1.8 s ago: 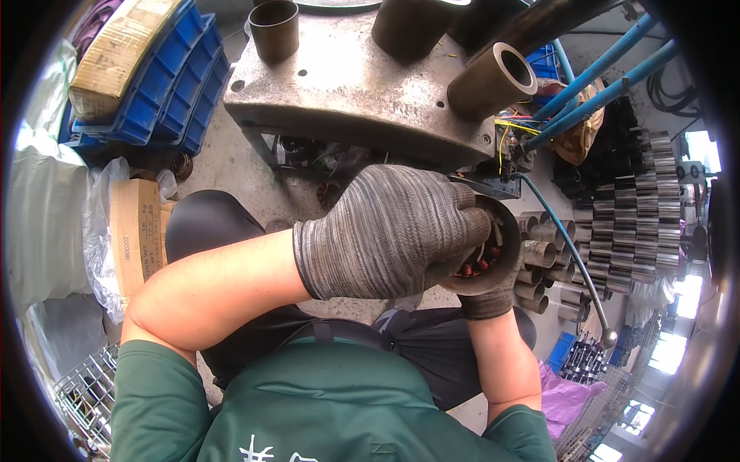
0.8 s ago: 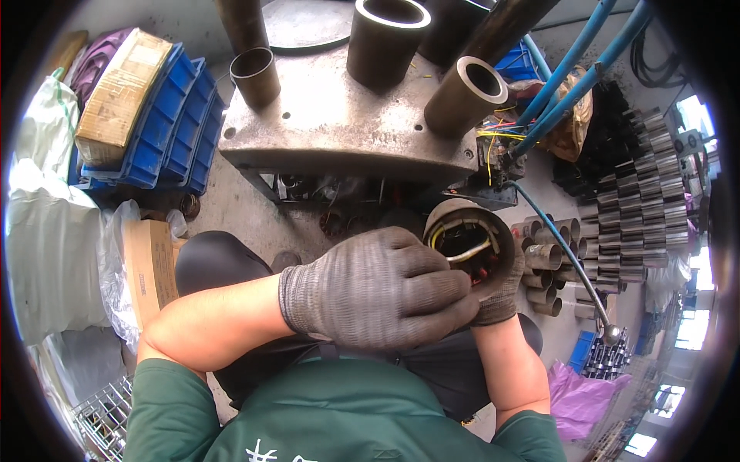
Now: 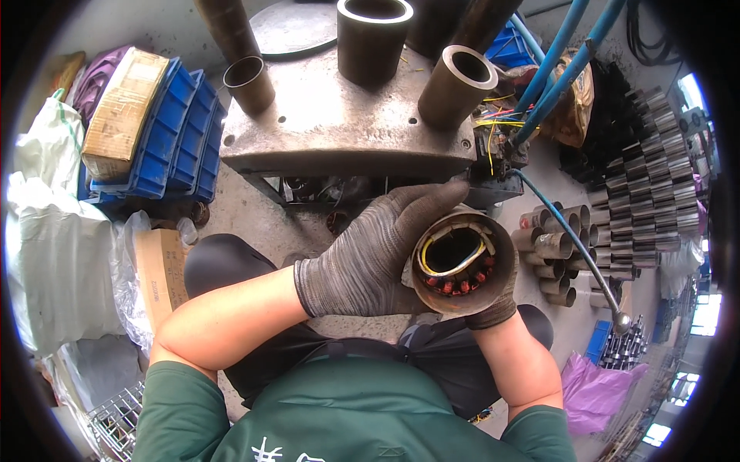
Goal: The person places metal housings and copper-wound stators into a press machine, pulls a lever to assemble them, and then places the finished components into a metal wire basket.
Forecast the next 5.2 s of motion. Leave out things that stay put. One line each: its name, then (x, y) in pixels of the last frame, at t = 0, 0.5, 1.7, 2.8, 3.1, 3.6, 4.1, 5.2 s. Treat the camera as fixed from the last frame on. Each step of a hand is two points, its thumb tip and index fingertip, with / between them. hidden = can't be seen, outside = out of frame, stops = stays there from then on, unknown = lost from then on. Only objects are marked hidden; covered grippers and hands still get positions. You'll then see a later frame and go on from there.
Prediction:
metal housing with copper-wound stator: (462, 262) (457, 262) (452, 247) (363, 165) (355, 165) (341, 150) (356, 116) (336, 66)
left hand: (441, 305)/(463, 183) (436, 309)/(458, 185) (439, 316)/(449, 172) (339, 146)/(383, 138) (385, 189)/(387, 163) (379, 178)/(386, 151) (288, 90)/(373, 90) (376, 103)/(310, 30)
right hand: (486, 226)/(453, 208) (473, 232)/(450, 215) (457, 240)/(436, 217) (507, 248)/(473, 217) (493, 244)/(461, 217) (485, 244)/(452, 223) (472, 246)/(443, 223) (339, 109)/(311, 42)

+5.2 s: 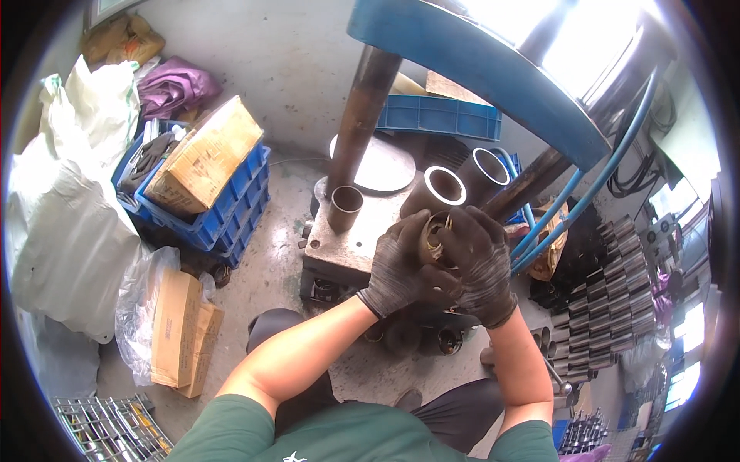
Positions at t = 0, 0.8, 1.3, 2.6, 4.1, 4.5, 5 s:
metal housing with copper-wound stator: (439, 243) (448, 232) (459, 174) (450, 168) (457, 168) (450, 167) (456, 167)
blue press lever with ball knob: (549, 370) (549, 370) (549, 370) (549, 370) (549, 370) (549, 370) (545, 353)
left hand: (446, 264)/(430, 213) (447, 264)/(431, 217) (430, 244)/(409, 210) (434, 254)/(415, 232) (441, 270)/(425, 247) (438, 273)/(423, 250) (439, 277)/(426, 253)
right hand: (434, 267)/(441, 231) (430, 273)/(426, 230) (468, 183)/(468, 143) (450, 151)/(465, 142) (456, 162)/(464, 135) (453, 171)/(459, 154) (448, 158)/(456, 146)

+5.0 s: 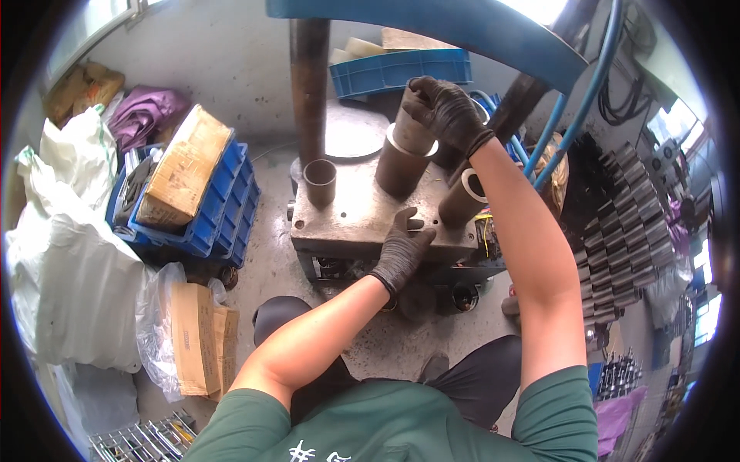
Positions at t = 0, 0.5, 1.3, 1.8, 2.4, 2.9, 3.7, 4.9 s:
blue press lever with ball knob: (525, 275) (545, 284) (562, 243) (561, 246) (555, 246) (559, 254) (560, 277) (545, 294)
left hand: (430, 233)/(413, 211) (389, 205)/(379, 191) (410, 231)/(398, 203) (449, 147)/(438, 114) (425, 115)/(421, 102) (436, 127)/(440, 104) (343, 180)/(331, 164) (319, 167)/(318, 168)
right hand: (407, 110)/(413, 96) (576, 311)/(580, 304) (607, 224)/(620, 217) (606, 228)/(620, 222) (603, 229)/(614, 223) (610, 233)/(612, 224) (600, 267)/(602, 255) (325, 259)/(330, 246)

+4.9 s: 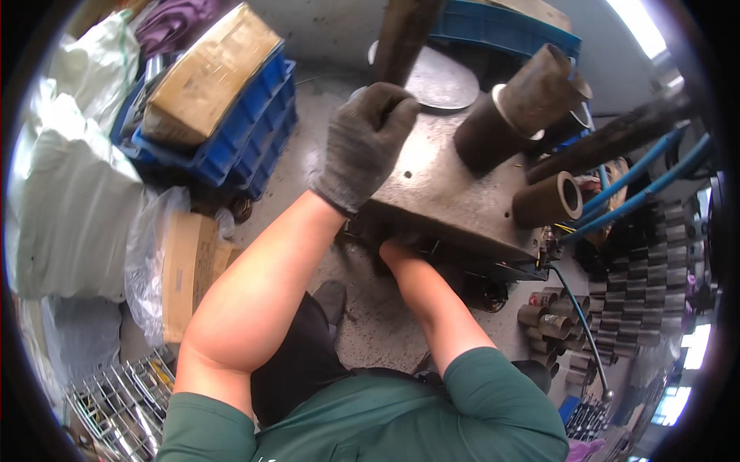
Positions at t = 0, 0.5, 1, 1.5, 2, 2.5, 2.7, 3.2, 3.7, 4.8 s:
wide steel sleeve: hidden (441, 269) (540, 263) (561, 13) (546, 23) (550, 29) (546, 23) (548, 24) (548, 21) (397, 168)
left hand: (413, 102)/(409, 103) (460, 203)/(465, 174) (518, 292)/(526, 240) (573, 31)/outside (563, 45)/outside (561, 48)/outside (558, 46)/outside (560, 49)/outside (556, 46)/outside (417, 180)/(388, 131)
right hand: (361, 208)/(370, 195) (468, 265)/(448, 261) (542, 279)/(510, 260) (534, 281)/(515, 269) (529, 279)/(509, 271) (517, 285)/(497, 278) (504, 295)/(482, 284) (480, 314)/(467, 295) (469, 330)/(457, 302) (465, 346)/(463, 323)

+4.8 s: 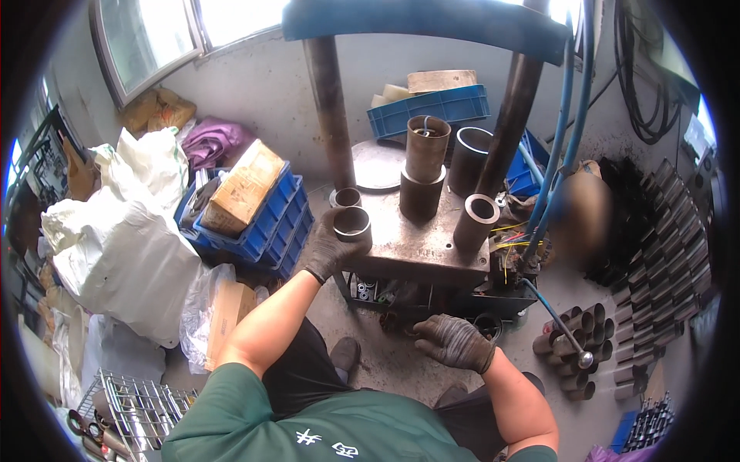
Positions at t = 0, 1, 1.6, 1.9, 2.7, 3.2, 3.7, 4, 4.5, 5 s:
thick-walled steel sleeve: (475, 223) (475, 228) (445, 99) (447, 102) (456, 105) (447, 106) (447, 108) (438, 107) stops
narrow thin-walled steel tube: (345, 200) (345, 200) (345, 200) (345, 200) (345, 200) (345, 200) (345, 200) (345, 200) (357, 206) (387, 83)
wide steel sleeve: (351, 231) (375, 219) stops
left hand: (369, 238)/(347, 211) (425, 236)/(419, 219) (444, 242)/(440, 223) (443, 242)/(439, 222) (443, 248)/(442, 228) (442, 253)/(441, 230) (435, 259)/(435, 234) (358, 202)/(354, 182) (365, 215)/(350, 196) (411, 101)/(399, 83)
right hand: (420, 345)/(418, 329) (475, 220)/(503, 205) (431, 96)/(465, 73) (434, 96)/(462, 76) (436, 107)/(471, 88) (422, 75)/(435, 65) (422, 79)/(432, 75) (420, 81)/(438, 59) (563, 341)/(572, 319) (556, 340)/(564, 325)

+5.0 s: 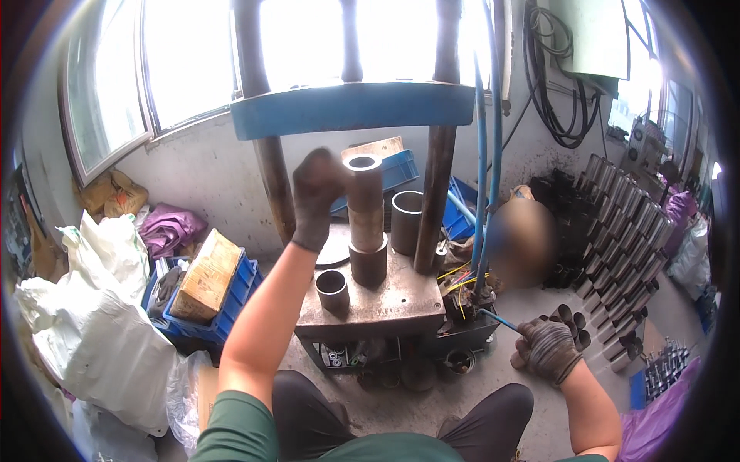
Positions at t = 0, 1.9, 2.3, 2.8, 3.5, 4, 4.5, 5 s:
narrow thin-walled steel tube: (324, 173) (355, 149) (349, 147) (348, 154) (349, 165) (350, 170) (351, 176) (348, 183)
blue press lever with ball knob: (509, 325) (514, 288) (504, 348) stops
left hand: (345, 185)/(334, 171) (367, 159)/(345, 153) (360, 156)/(338, 154) (361, 162)/(339, 158) (358, 174)/(343, 164) (361, 177)/(342, 169) (368, 186)/(341, 175) (368, 193)/(339, 178)
right hand: (520, 346)/(524, 332) (524, 243)/(526, 233) (501, 397)/(508, 393) (499, 396)/(505, 396) (499, 394)/(510, 398) stops

